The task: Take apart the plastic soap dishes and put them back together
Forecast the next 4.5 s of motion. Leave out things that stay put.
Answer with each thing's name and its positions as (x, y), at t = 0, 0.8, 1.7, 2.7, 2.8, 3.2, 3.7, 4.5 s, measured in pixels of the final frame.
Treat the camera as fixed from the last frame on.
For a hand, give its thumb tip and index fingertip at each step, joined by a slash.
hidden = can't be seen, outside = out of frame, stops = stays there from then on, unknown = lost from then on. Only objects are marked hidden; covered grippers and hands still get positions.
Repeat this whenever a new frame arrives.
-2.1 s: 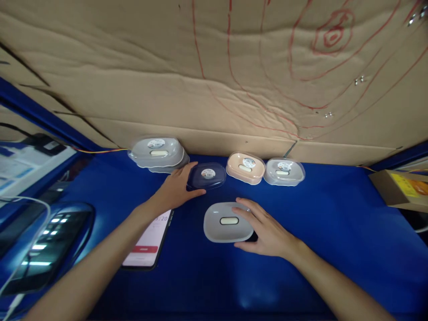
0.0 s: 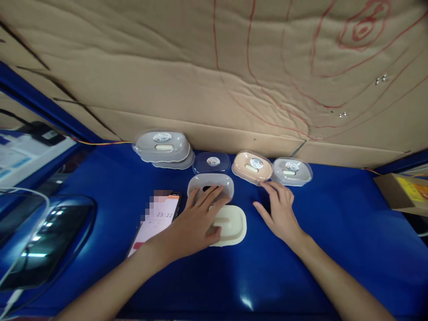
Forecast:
clear soap dish lid with sticker: (253, 165) (259, 186) (258, 189) (253, 172) (251, 170) (247, 168) (248, 165) (248, 165)
peach slotted soap dish insert: (252, 168) (258, 188) (256, 192) (240, 219) (237, 216) (239, 221) (242, 230) (253, 246)
cream soap dish base: (251, 169) (258, 190) (256, 194) (239, 221) (236, 218) (239, 223) (242, 232) (252, 246)
left hand: (214, 223)/(229, 201) (226, 220)/(236, 202) (228, 220)/(236, 198) (232, 248)/(231, 193) (231, 246)/(229, 191) (230, 253)/(228, 195) (232, 262)/(229, 202) (245, 289)/(243, 211)
right hand: (256, 202)/(260, 179) (257, 200)/(265, 183) (256, 205)/(263, 185) (253, 183)/(258, 168) (251, 182)/(254, 167) (261, 185)/(247, 170) (261, 185)/(250, 182) (257, 188)/(248, 190)

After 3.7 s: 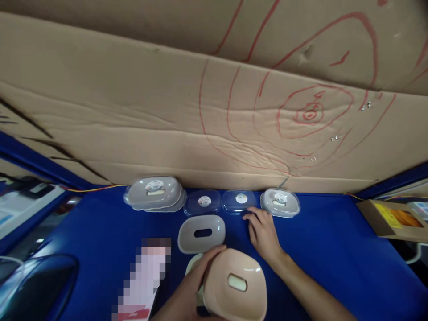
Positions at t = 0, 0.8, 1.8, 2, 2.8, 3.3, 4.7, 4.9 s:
peach slotted soap dish insert: (235, 284) (246, 306) (244, 298) (244, 293) (247, 230) stops
cream soap dish base: (236, 284) (247, 317) outside outside (264, 305) (256, 297) (251, 300) (256, 272)
clear soap dish lid with sticker: (280, 201) (280, 201) (280, 201) (280, 201) (280, 201) (280, 201) (280, 201) (285, 211)
gray slotted soap dish insert: (280, 203) (280, 203) (280, 203) (280, 203) (280, 203) (280, 203) (280, 203) (284, 214)
cream soap dish base: (280, 205) (280, 205) (280, 205) (280, 205) (280, 205) (280, 205) (280, 205) (284, 215)
left hand: outside/(223, 247) outside/(236, 259) outside/(227, 253) outside/(226, 252) outside/(258, 271) (252, 310)/(247, 263) (232, 284)/(238, 261) (235, 290)/(242, 268)
right hand: (254, 222)/(243, 219) (250, 227)/(240, 230) outside/(248, 265) outside/(249, 268) (252, 245)/(247, 222) (274, 219)/(275, 200) (271, 262)/(260, 248) (285, 232)/(285, 212)

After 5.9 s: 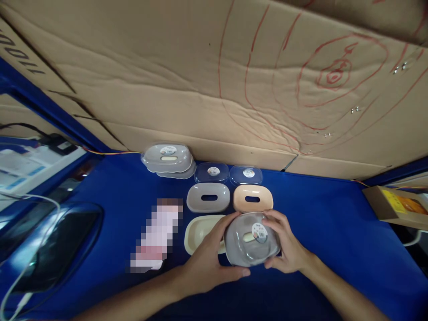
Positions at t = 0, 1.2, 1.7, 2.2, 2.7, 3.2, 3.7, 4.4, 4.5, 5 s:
clear soap dish lid with sticker: (253, 237) (280, 181) stops
gray slotted soap dish insert: (251, 240) (253, 248) (256, 250) (290, 206) (293, 208) (289, 206) stops
cream soap dish base: (249, 239) (254, 247) (257, 245) (252, 246) (252, 249) (254, 257) (305, 244) (301, 242) (300, 240) (304, 243)
left hand: (245, 271)/(238, 215) (248, 297)/(242, 220) (242, 295)/(237, 219) (243, 288)/(239, 221) (242, 289)/(242, 222) (245, 302)/(245, 226) (241, 275)/(262, 254) (241, 263)/(250, 254) (242, 263)/(250, 254) (223, 225)/(232, 209)
right hand: (266, 270)/(263, 221) (269, 292)/(255, 228) (267, 294)/(256, 237) (292, 227)/(293, 202) (298, 222)/(295, 203) (272, 282)/(264, 225) (308, 268)/(298, 227) (302, 257)/(287, 232) (295, 256)/(283, 232) (272, 247)/(262, 237)

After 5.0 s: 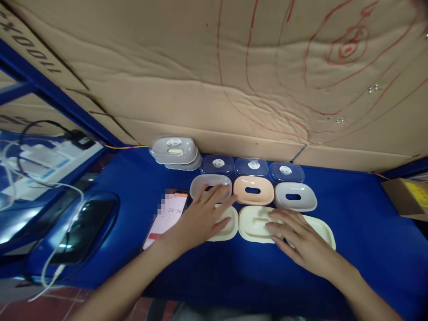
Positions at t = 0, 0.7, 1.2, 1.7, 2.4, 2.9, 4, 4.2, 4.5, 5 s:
clear soap dish lid with sticker: (217, 165) (217, 165) (217, 165) (217, 165) (217, 165) (217, 165) (217, 179) (216, 206) (217, 207) (219, 218)
gray slotted soap dish insert: (211, 187) (215, 191) (216, 211) (218, 219) (216, 217) (217, 208) (215, 209) (215, 209) (218, 211) (219, 221)
cream soap dish base: (215, 223) (215, 223) (215, 223) (215, 223) (217, 219) (219, 209) (214, 174) stops
left hand: (228, 215)/(236, 199) (214, 203)/(214, 194) (214, 223)/(209, 217) (212, 239)/(215, 224) (212, 233)/(218, 223) (217, 224)/(217, 215) (215, 199)/(226, 177) (207, 221)/(223, 200) (210, 224)/(226, 200) (212, 238)/(229, 212)
right hand: (276, 238)/(266, 228) (243, 245)/(233, 230) (243, 240)/(235, 224) (242, 235)/(236, 224) (244, 233)/(230, 221) (234, 263)/(221, 251) unknown

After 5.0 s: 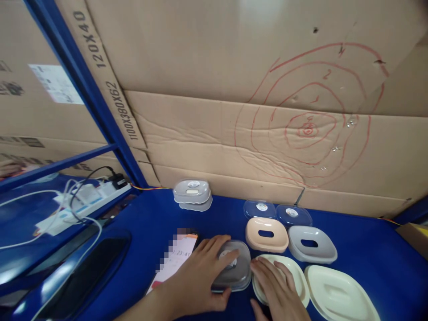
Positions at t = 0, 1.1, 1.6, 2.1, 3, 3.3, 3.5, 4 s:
clear soap dish lid with sticker: (229, 263) (228, 208) (229, 212) stops
gray slotted soap dish insert: (229, 267) (228, 211) (229, 215) stops
clear soap dish lid with sticker: (260, 210) (260, 210) (260, 210) (260, 210) (263, 230) (265, 240) (270, 244) (254, 276)
peach slotted soap dish insert: (267, 235) (267, 235) (267, 235) (260, 264) (254, 288) (251, 288) (250, 287) (253, 282)
cream soap dish base: (281, 280) (281, 280) (281, 280) (281, 280) (253, 290) (251, 290) (250, 288) (252, 284)
left hand: (221, 293)/(240, 256) (229, 220)/(234, 201) (252, 320)/(252, 308) (240, 286)/(247, 260) (235, 316)/(257, 280) (229, 317)/(249, 270) (231, 314)/(249, 259) (241, 320)/(247, 243)
right hand: (261, 290)/(251, 269) (252, 293)/(249, 265) (281, 256)/(268, 240) (267, 288)/(258, 281) (263, 245)/(264, 223) (265, 253)/(266, 229) (273, 265)/(274, 233) (264, 308)/(253, 264)

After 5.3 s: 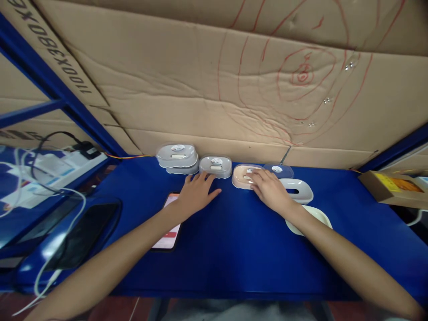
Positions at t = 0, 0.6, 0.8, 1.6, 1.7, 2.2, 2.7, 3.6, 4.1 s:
clear soap dish lid with sticker: (278, 171) (278, 171) (278, 171) (278, 171) (278, 171) (278, 171) (278, 171) (261, 212) (244, 225)
gray slotted soap dish insert: (294, 191) (294, 191) (294, 191) (285, 191) (279, 195) (255, 216) (245, 226) (246, 226) (244, 229)
cream soap dish base: (310, 220) (310, 220) (310, 220) (244, 222) (244, 221) (237, 226) (244, 227) (244, 226) (243, 230)
left hand: (218, 188)/(215, 178) (234, 244)/(243, 221) (237, 251)/(250, 228) (232, 247)/(241, 233) (231, 246)/(245, 222) (232, 247)/(237, 198) (241, 253)/(244, 213) (234, 251)/(236, 200) (236, 254)/(240, 202)
right hand: (254, 184)/(244, 174) (268, 209)/(270, 210) (274, 213)/(271, 216) (277, 202)/(270, 188) (275, 206)/(263, 191) (252, 239)/(241, 224) (252, 233)/(241, 221) (261, 234)/(251, 205) (246, 249)/(234, 222)

